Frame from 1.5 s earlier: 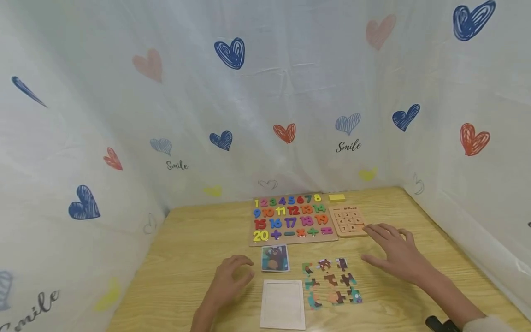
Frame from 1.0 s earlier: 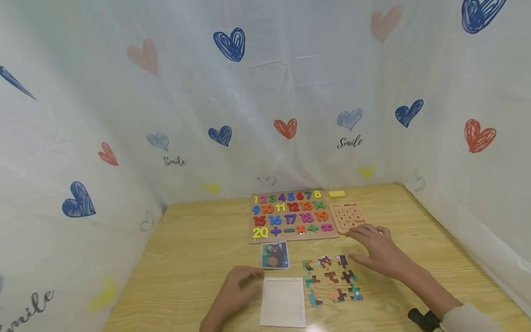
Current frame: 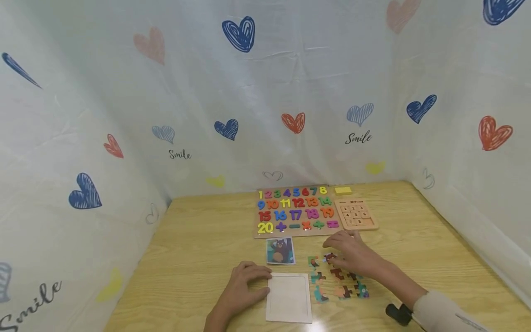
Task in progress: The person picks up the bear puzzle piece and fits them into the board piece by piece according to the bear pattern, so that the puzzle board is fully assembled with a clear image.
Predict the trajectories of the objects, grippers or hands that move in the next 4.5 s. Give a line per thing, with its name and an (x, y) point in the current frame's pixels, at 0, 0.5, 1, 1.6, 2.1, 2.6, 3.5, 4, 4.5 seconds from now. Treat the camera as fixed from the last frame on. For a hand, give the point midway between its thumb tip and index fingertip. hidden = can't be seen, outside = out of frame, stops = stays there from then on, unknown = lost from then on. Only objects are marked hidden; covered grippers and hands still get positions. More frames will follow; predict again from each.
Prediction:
teal and brown corner puzzle piece: (314, 261) (314, 261) (313, 260) (313, 260) (316, 256) (313, 261) (303, 265) (300, 268) (295, 273)
right hand: (325, 258) (318, 258) (314, 264) (316, 264) (319, 260) (316, 262) (305, 269) (301, 273) (297, 278)

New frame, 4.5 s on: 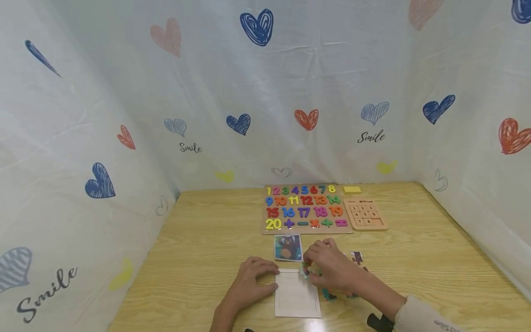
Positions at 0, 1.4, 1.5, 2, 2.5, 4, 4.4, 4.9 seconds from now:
teal and brown corner puzzle piece: (304, 270) (296, 274) (294, 274) (291, 277) (288, 279) stops
right hand: (306, 275) (298, 278) (296, 278) (292, 281) (289, 282) (297, 269) (309, 264) (326, 259)

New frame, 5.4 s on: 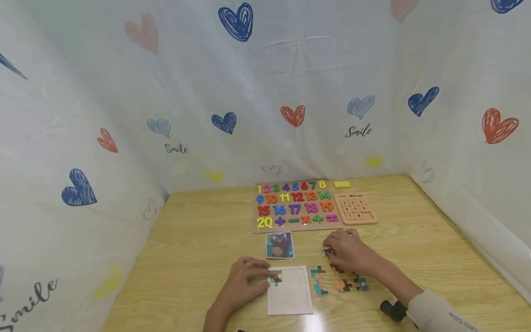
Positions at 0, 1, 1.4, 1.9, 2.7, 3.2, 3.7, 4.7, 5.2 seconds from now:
bear face puzzle piece: (329, 251) (330, 252) (329, 252) (330, 249) (334, 252) (330, 251) (326, 257) (308, 265) (300, 268)
right hand: (325, 255) (331, 252) (332, 255) (332, 253) (336, 256) (331, 257) (327, 261) (307, 268) (299, 273)

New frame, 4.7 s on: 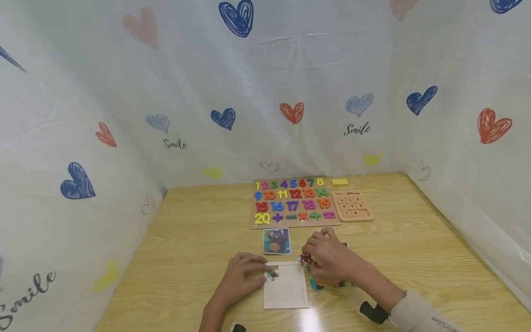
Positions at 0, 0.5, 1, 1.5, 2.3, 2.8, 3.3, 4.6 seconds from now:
bear face puzzle piece: (305, 260) (298, 263) (292, 265) (287, 267) (283, 270) (282, 270) (281, 269) (286, 269)
right hand: (305, 264) (297, 268) (292, 270) (287, 272) (283, 275) (281, 274) (279, 275) (338, 239)

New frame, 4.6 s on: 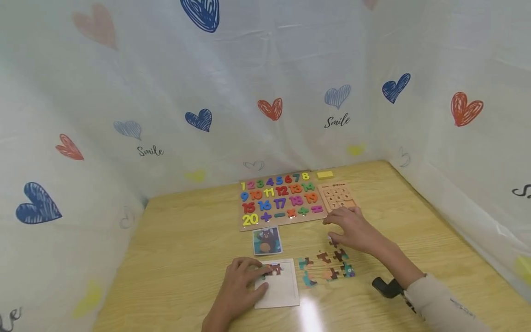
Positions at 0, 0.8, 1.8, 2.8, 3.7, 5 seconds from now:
dark purple corner puzzle piece: (334, 242) (335, 240) (332, 236) (317, 246) (301, 254) (289, 263)
right hand: (325, 233) (336, 241) (333, 241) (319, 249) (301, 257) (287, 267)

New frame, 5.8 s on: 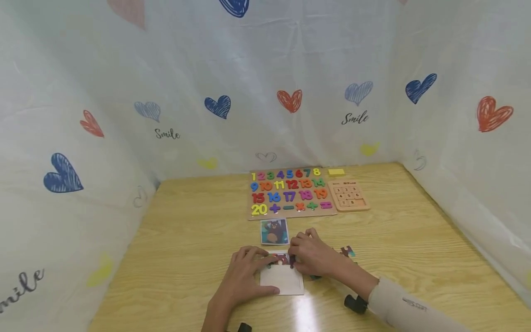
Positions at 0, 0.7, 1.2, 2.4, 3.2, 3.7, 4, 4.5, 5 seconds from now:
green and dark edge puzzle piece: (311, 256) (311, 256) (311, 256) (313, 253) (310, 251) (300, 252) (295, 255) (289, 258) (280, 260)
left hand: (278, 276) (284, 269) (286, 272) (288, 270) (275, 264) (273, 265) (273, 265) (273, 272) (274, 272)
right hand: (291, 263) (302, 240) (312, 247) (312, 256) (310, 254) (298, 257) (293, 258) (288, 261) (279, 264)

